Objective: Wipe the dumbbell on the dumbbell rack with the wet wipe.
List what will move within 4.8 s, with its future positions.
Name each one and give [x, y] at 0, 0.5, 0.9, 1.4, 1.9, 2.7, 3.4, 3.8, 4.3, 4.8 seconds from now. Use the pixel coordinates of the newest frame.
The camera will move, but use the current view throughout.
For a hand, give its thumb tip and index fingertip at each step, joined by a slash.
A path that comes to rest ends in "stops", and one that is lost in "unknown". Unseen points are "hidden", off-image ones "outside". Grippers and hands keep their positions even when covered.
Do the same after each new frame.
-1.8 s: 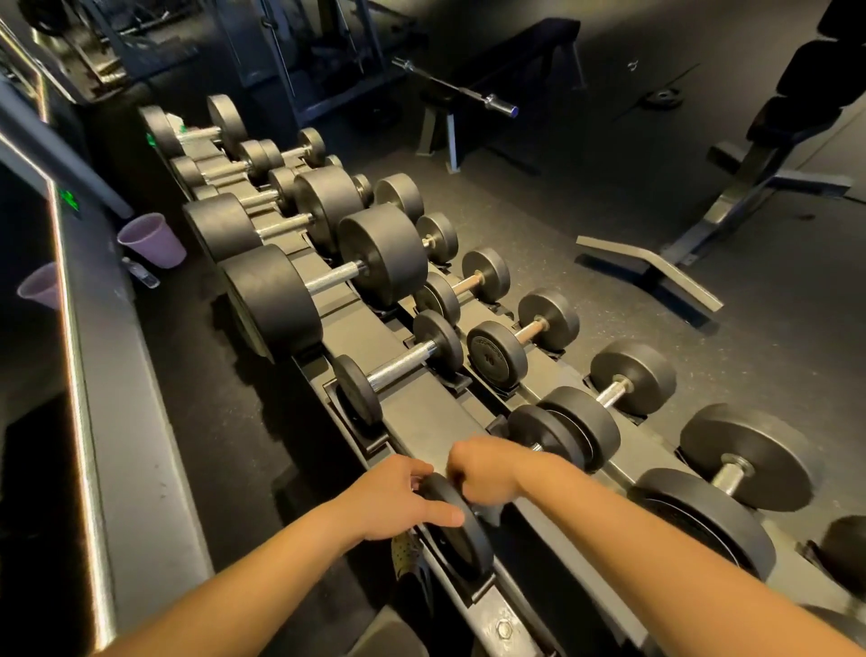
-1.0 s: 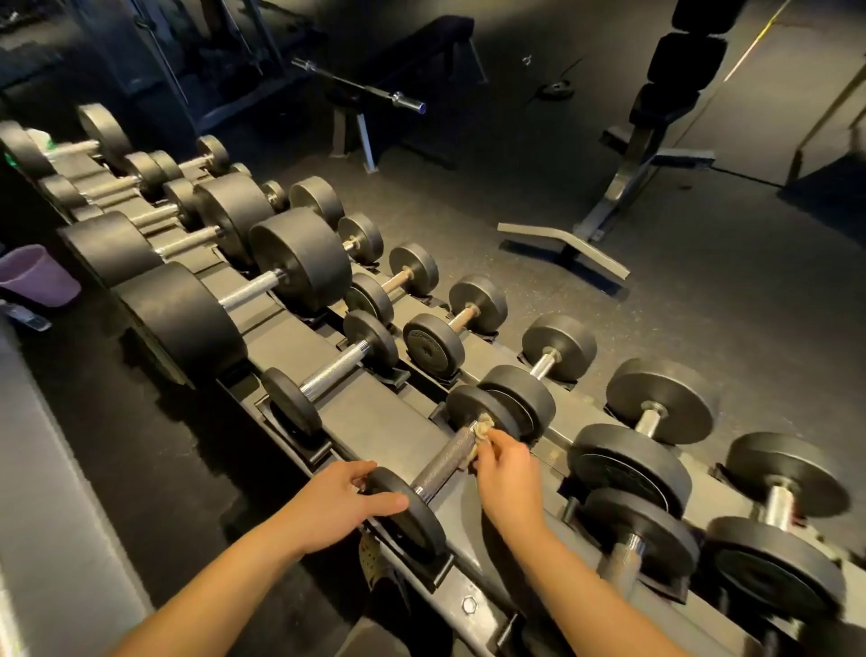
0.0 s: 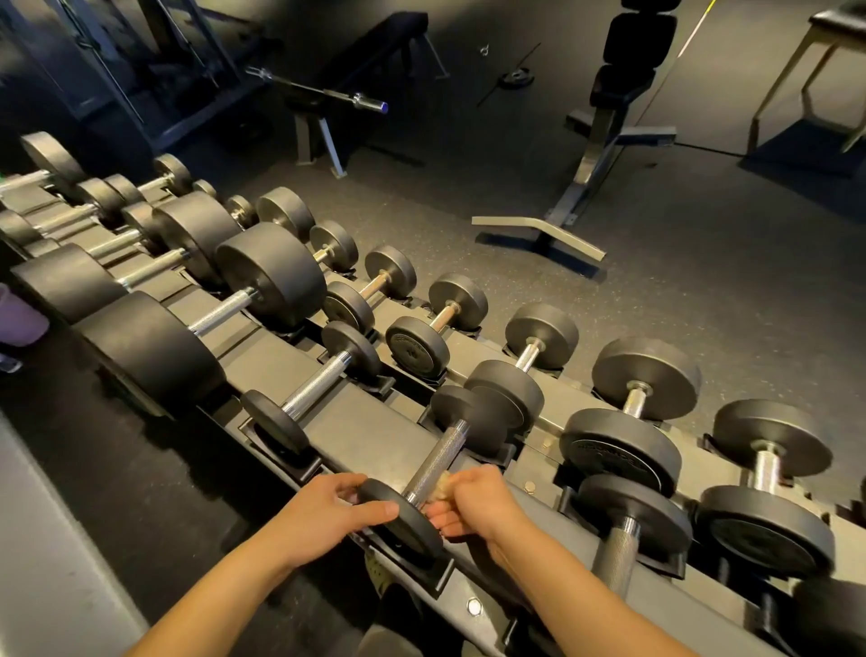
crumpled wet wipe: [442, 486] [444, 433] [445, 422] [449, 435] [415, 478] [452, 426] [375, 399] [335, 400] [282, 396] [286, 397]
left hand: [403, 505]/[381, 473] [441, 425]/[440, 420] [443, 428]/[449, 424] [456, 433]/[460, 431] [417, 478]/[420, 477] [461, 444]/[450, 444] [386, 417]/[367, 409] [277, 425]/[264, 402] [301, 418]/[249, 369] [305, 421]/[248, 371]
right hand: [455, 494]/[431, 502] [480, 429]/[461, 423] [457, 401]/[452, 399] [468, 405]/[462, 397] [470, 406]/[466, 398] [466, 405]/[464, 400] [372, 400]/[375, 402] [335, 393]/[333, 389] [279, 401]/[279, 406] [292, 392]/[296, 403]

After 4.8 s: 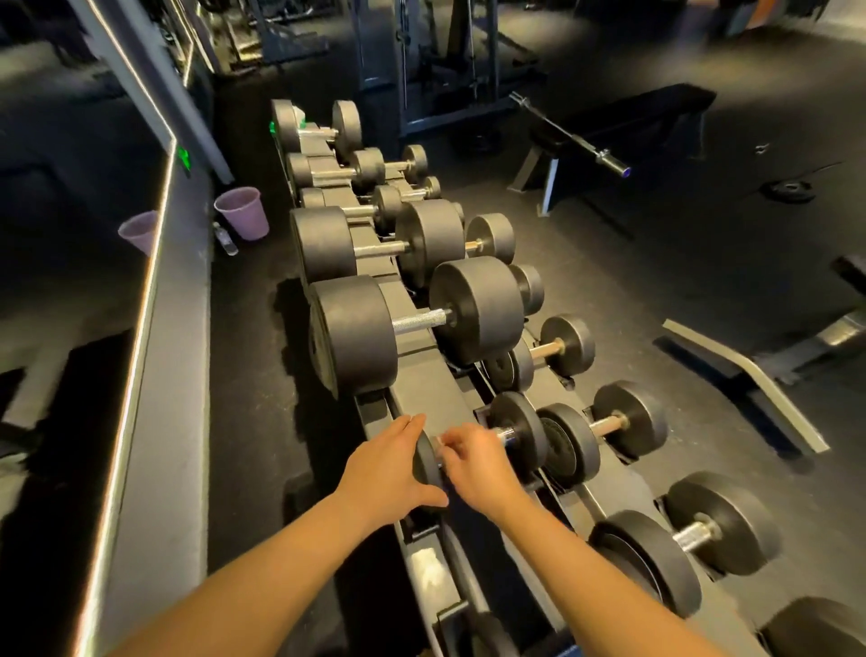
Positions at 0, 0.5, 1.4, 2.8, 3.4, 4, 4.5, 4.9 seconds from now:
crumpled wet wipe: [440, 446] [460, 437] hidden [482, 439] [456, 471] [491, 436] [488, 458] [473, 444]
left hand: [452, 490]/[423, 402] [453, 491]/[422, 402] [447, 489]/[417, 398] [457, 507]/[427, 416] [457, 495]/[421, 407] stops
right hand: [447, 444]/[445, 457] [457, 442]/[456, 441] [492, 439]/[493, 424] [476, 440]/[478, 446] [449, 487]/[449, 475] [501, 451]/[495, 438] [487, 461]/[483, 447] [442, 466]/[427, 459]

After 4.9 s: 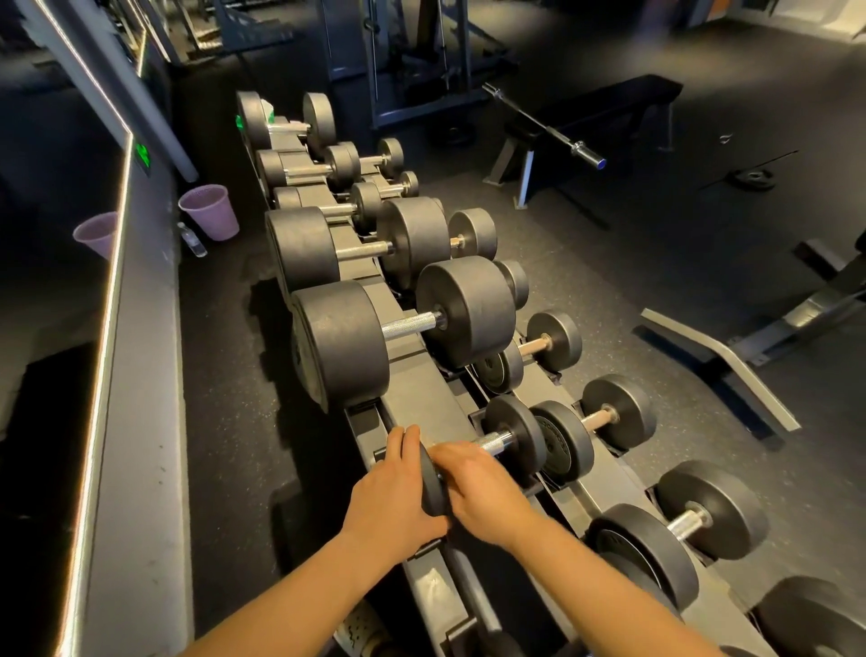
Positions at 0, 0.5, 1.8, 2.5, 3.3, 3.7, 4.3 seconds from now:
crumpled wet wipe: [471, 452] [453, 435] [453, 483] [454, 465] [376, 324] [379, 306] hidden
left hand: [457, 508]/[415, 414] [457, 510]/[415, 417] [458, 513]/[419, 419] [441, 518]/[413, 421] [368, 304]/[372, 326] [353, 270]/[351, 274] [366, 274]/[363, 278]
right hand: [441, 479]/[425, 471] [459, 467]/[456, 452] [457, 502]/[451, 488] [466, 481]/[458, 466] [371, 314]/[370, 306] [375, 307]/[372, 306] [369, 319]/[367, 326]

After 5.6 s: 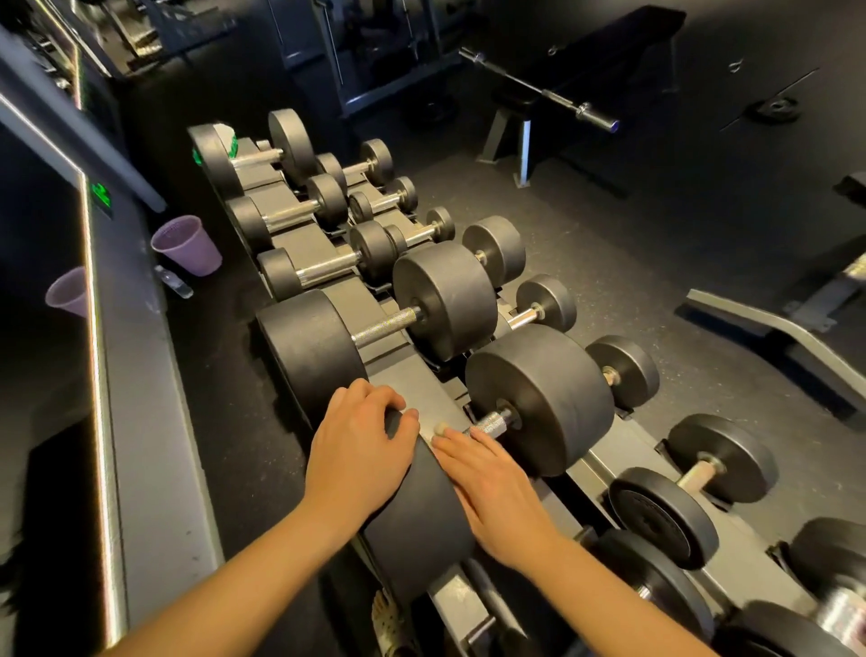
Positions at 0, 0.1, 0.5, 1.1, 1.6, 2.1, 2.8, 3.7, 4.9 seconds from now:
crumpled wet wipe: [440, 431] [443, 430] [465, 423] [480, 454] [469, 434] [458, 413] [490, 415] [485, 424] [482, 436]
right hand: [446, 478]/[428, 442] [459, 495]/[430, 451] [465, 441]/[463, 433] [464, 467]/[461, 441] [440, 490]/[434, 486] [465, 428]/[465, 417] [499, 409]/[483, 404] [496, 437]/[483, 413] [487, 476]/[476, 421]

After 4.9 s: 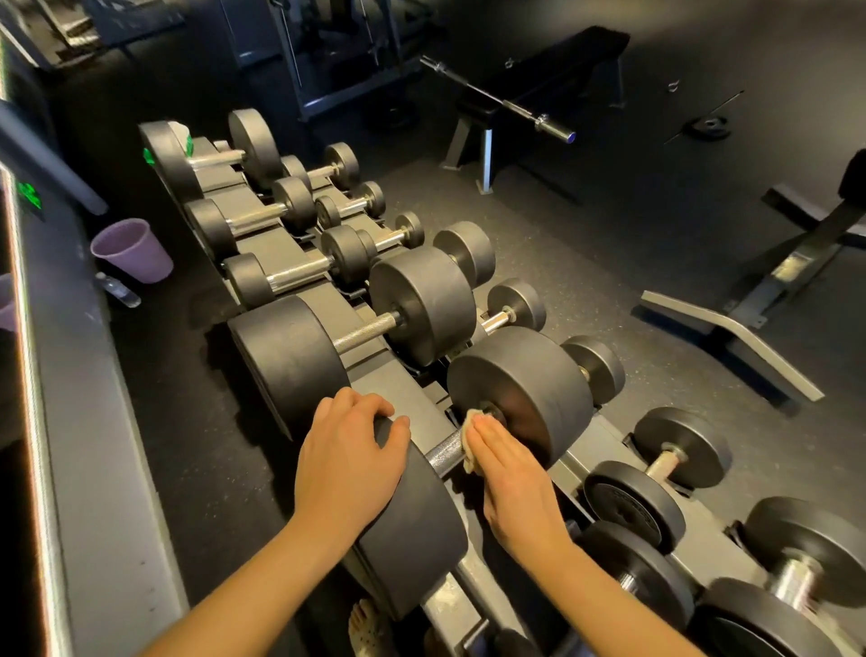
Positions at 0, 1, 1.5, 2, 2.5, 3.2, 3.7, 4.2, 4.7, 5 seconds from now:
crumpled wet wipe: [470, 439] [480, 441] [482, 450] [453, 445] [455, 464] [458, 491] [464, 428] [439, 449] [418, 425] hidden
right hand: [476, 479]/[463, 425] [484, 442]/[473, 431] [486, 443]/[473, 456] [449, 440]/[469, 468] [425, 437]/[433, 440] [442, 463]/[428, 467] [481, 431]/[455, 424] [447, 451]/[436, 457] [426, 460]/[436, 466] [430, 442]/[434, 441]

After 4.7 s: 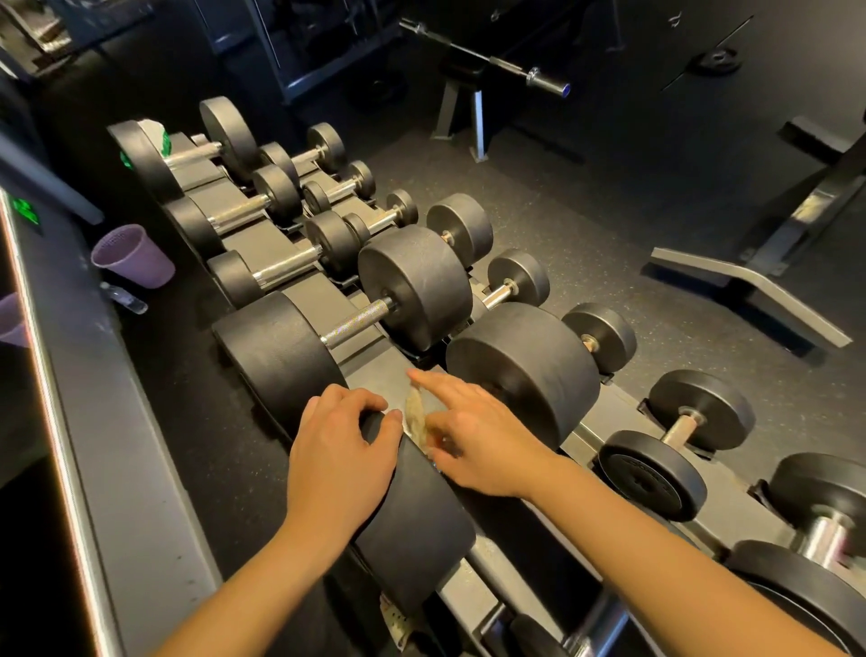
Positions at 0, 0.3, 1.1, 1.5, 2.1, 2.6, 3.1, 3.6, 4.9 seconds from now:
crumpled wet wipe: [415, 416] hidden hidden hidden hidden [433, 412] [368, 325] hidden [382, 327]
left hand: [395, 406]/[387, 399] [395, 406]/[386, 398] [397, 409]/[393, 405] [399, 408]/[393, 402] [397, 406]/[393, 406] [384, 415]/[384, 399] [278, 298]/[278, 287] [295, 281]/[293, 302] [298, 280]/[300, 296]
right hand: [426, 451]/[437, 457] [430, 432]/[433, 431] [465, 401]/[469, 396] [416, 440]/[424, 453] [444, 480]/[433, 468] [450, 416]/[427, 400] [370, 311]/[367, 312] [313, 327]/[312, 335] [375, 332]/[373, 324]

